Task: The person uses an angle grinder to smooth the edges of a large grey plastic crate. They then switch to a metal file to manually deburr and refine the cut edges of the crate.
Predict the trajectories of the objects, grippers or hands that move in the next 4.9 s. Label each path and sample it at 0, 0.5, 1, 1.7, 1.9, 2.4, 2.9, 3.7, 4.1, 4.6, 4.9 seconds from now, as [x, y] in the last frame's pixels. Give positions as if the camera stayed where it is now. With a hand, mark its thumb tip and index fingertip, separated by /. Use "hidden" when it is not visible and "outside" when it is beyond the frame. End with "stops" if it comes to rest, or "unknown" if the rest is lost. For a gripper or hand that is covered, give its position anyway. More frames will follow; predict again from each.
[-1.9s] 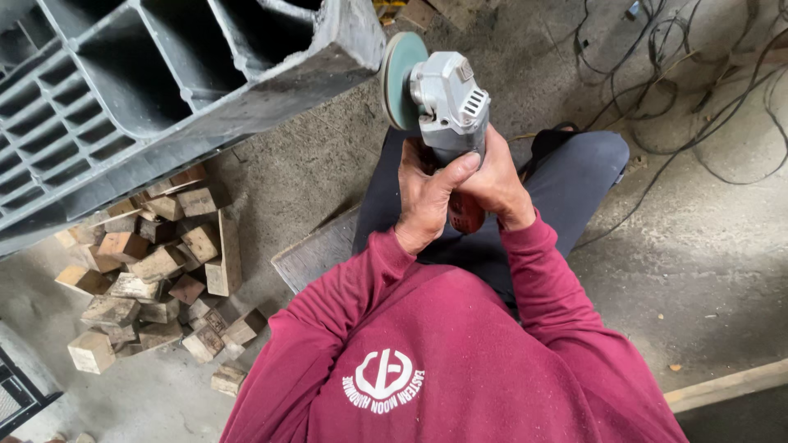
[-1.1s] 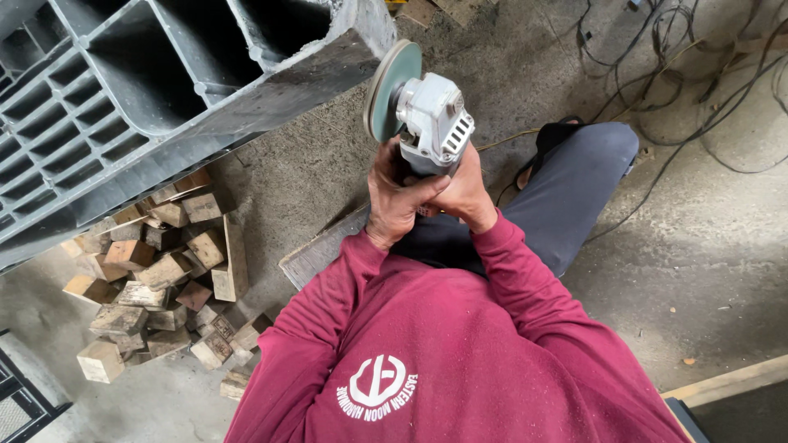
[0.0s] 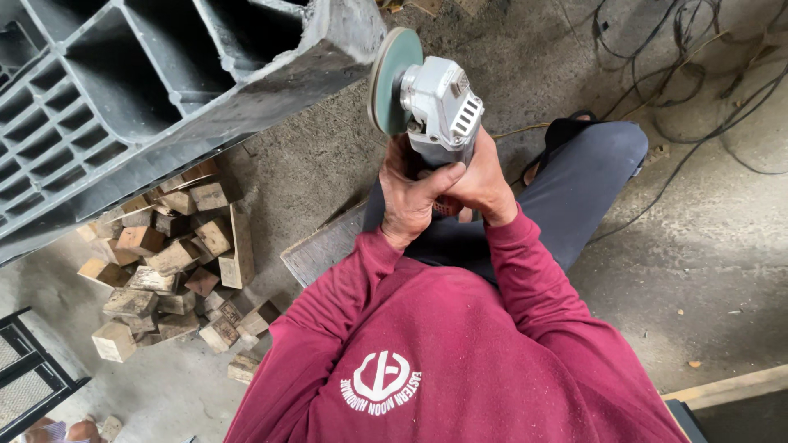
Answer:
angle grinder: [438, 117] [435, 124] [436, 112] [437, 103] [450, 102] [431, 113] [438, 115] [420, 129] [419, 114] [426, 120] [434, 121]
left hand: [456, 170]/[429, 124] [455, 172]/[430, 129] [462, 157]/[436, 118] [460, 147]/[433, 113] [465, 154]/[444, 123] [444, 161]/[427, 121] [452, 171]/[427, 122] [441, 182]/[420, 121] [435, 177]/[416, 108] [441, 178]/[424, 114] [445, 176]/[432, 117]
right hand: [424, 175]/[440, 113] [427, 181]/[444, 120] [436, 170]/[445, 104] [433, 161]/[444, 96] [431, 163]/[455, 101] [417, 167]/[440, 107] [413, 172]/[429, 119] [413, 174]/[439, 120] [413, 180]/[446, 102] [412, 175]/[450, 109] [420, 164]/[451, 115]

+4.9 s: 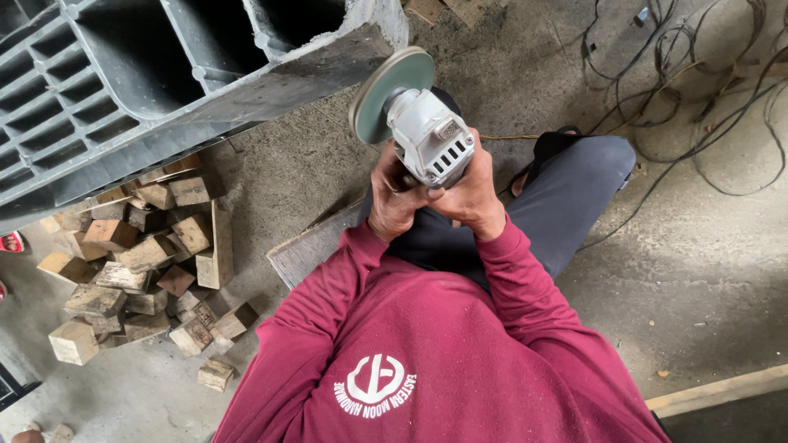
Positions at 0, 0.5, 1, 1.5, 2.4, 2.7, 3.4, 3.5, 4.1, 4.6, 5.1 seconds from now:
angle grinder: [426, 135] [447, 111] [446, 120] [455, 112] [433, 135] [419, 129] [404, 140] [401, 144] [425, 122] [446, 114] [439, 86]
left hand: [438, 192]/[424, 131] [473, 174]/[435, 130] [468, 167]/[438, 130] [481, 173]/[442, 122] [446, 197]/[424, 126] [431, 194]/[422, 115] [423, 198]/[419, 125] [414, 209]/[410, 130] [446, 187]/[426, 127] [471, 166]/[442, 126] [467, 150]/[432, 105]
right hand: [412, 179]/[443, 130] [432, 186]/[454, 110] [436, 176]/[447, 119] [441, 186]/[455, 113] [417, 190]/[452, 126] [408, 181]/[454, 107] [403, 187]/[432, 123] [396, 192]/[429, 123] [414, 180]/[448, 118] [433, 177]/[451, 108] [433, 165]/[446, 87]

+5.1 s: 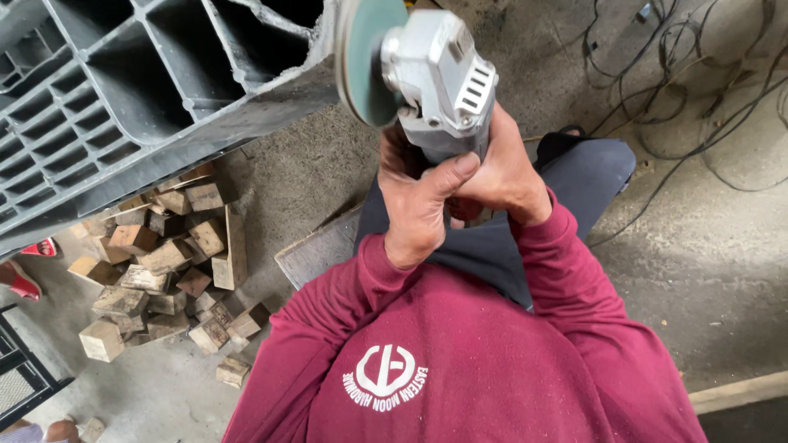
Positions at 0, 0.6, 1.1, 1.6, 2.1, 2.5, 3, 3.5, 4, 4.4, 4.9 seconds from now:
angle grinder: [440, 96] [433, 71] [437, 81] [417, 88] [374, 64] [372, 65] [431, 98] [443, 95] [438, 95] stops
left hand: [467, 164]/[431, 116] [460, 108]/[431, 74] [456, 110]/[431, 83] [426, 101]/[412, 80] [375, 74]/[376, 55] [369, 78]/[370, 66] [444, 135]/[427, 107] [449, 122]/[434, 96] [444, 126]/[429, 96] [439, 138]/[421, 107] [438, 135]/[421, 122]
right hand: [434, 176]/[448, 95] [430, 138]/[429, 57] [434, 138]/[426, 64] [425, 133]/[408, 80] [383, 107]/[362, 57] [381, 105]/[358, 57] [444, 156]/[428, 91] [450, 146]/[436, 94] [429, 148]/[434, 94] [427, 154]/[436, 92] [423, 154]/[435, 94]

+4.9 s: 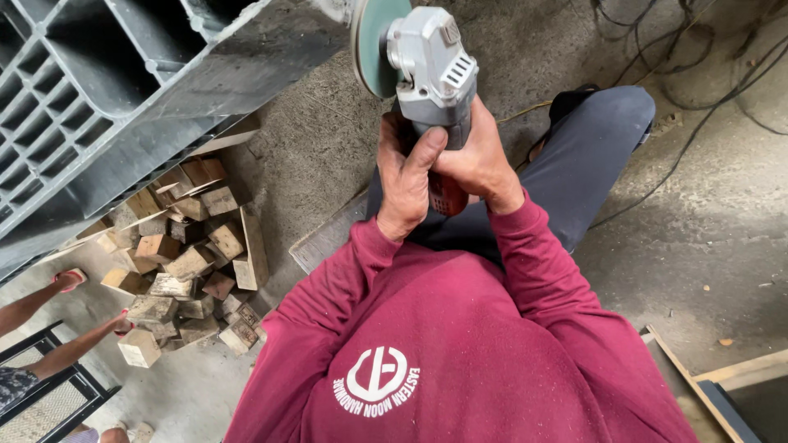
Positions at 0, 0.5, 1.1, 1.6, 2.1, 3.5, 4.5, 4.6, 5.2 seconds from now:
angle grinder: [433, 92] [432, 87] [438, 96] [421, 97] [312, 183] [357, 212] [390, 207] [401, 199] [458, 175]
large grey plastic crate: [135, 92] [135, 92] [135, 92] [135, 92] [135, 92] [135, 92] [94, 215] [103, 202] [75, 201]
left hand: [438, 132]/[422, 118] [439, 126]/[420, 95] [435, 147]/[428, 108] [417, 155]/[416, 115] [368, 262]/[308, 209] [341, 286]/[329, 244] [218, 191]/[105, 154] [242, 157]/[132, 110] [286, 139]/[198, 135]
right hand: [424, 151]/[437, 89] [432, 144]/[435, 82] [418, 153]/[446, 91] [411, 158]/[432, 96] [306, 248]/[295, 199] [330, 247]/[337, 184] [379, 234]/[381, 193] [392, 227]/[390, 191] [450, 189]/[441, 180]

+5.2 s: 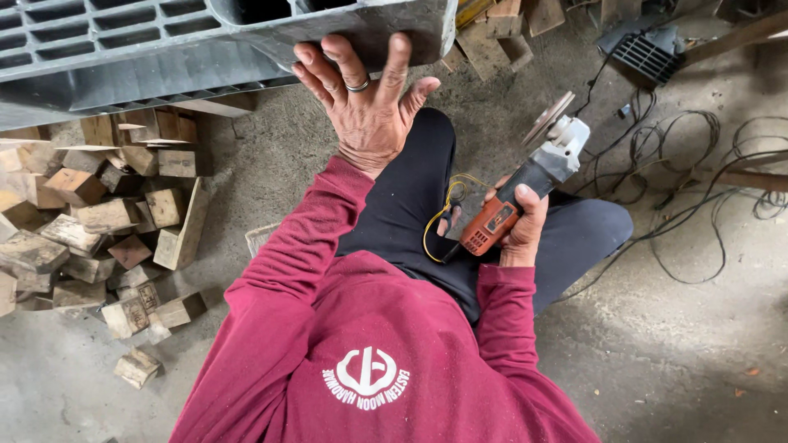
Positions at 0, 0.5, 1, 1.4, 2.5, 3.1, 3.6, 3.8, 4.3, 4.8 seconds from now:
angle grinder: [529, 182] [515, 177] [516, 177] [508, 171] [509, 167] [534, 172] [570, 168] [571, 159] [587, 136] [544, 139]
large grey plastic crate: [209, 47] [199, 37] [195, 33] [183, 26] [158, 39] [260, 22] stops
left hand: [433, 86]/[401, 40] [438, 85]/[415, 39] [415, 44]/outside [421, 22]/outside [446, 23]/outside [452, 136]/[434, 87] [505, 255]/[497, 207] [499, 262]/[506, 207] [481, 229]/[506, 213] [475, 247]/[467, 168]
right hand: [522, 190]/[508, 183] [509, 186]/[490, 181] [512, 183]/[493, 178] [506, 178]/[496, 165] [511, 173]/[492, 168] [529, 180]/[513, 175] [535, 190]/[540, 163] [511, 210]/[522, 167] [537, 169]/[543, 140] [478, 190]/[510, 153]

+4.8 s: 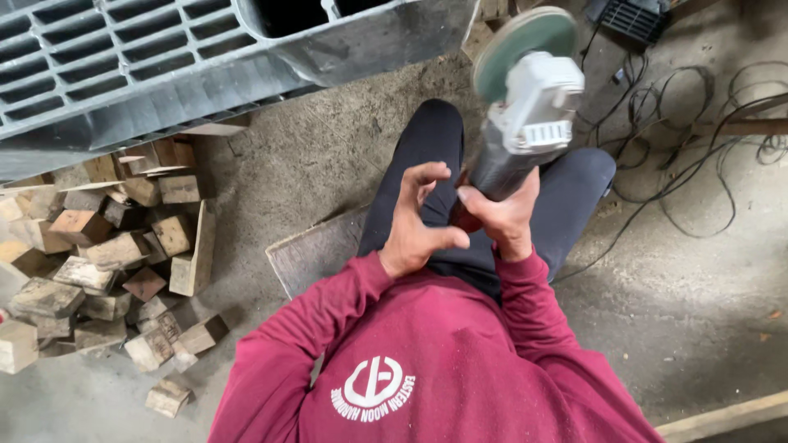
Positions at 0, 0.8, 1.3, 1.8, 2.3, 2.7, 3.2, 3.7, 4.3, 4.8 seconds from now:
angle grinder: [520, 123] [430, 118] [435, 104] [425, 113] [416, 125] [410, 124] [404, 119] [429, 113] [442, 113] [465, 106]
left hand: [474, 246]/[449, 169] [469, 185]/[442, 129] [469, 183]/[442, 127] [466, 182]/[439, 126] [460, 191]/[438, 136] [458, 191]/[438, 142] [452, 183]/[435, 135] [469, 185]/[450, 132] [486, 185]/[449, 125] [481, 188]/[442, 135]
right hand: [464, 188]/[488, 144] [427, 189]/[447, 125] [428, 185]/[452, 120] [425, 191]/[445, 123] [421, 196]/[436, 136] [418, 193]/[435, 132] [416, 180]/[431, 116] [430, 185]/[448, 132] [444, 196]/[456, 128] [453, 199]/[448, 130]

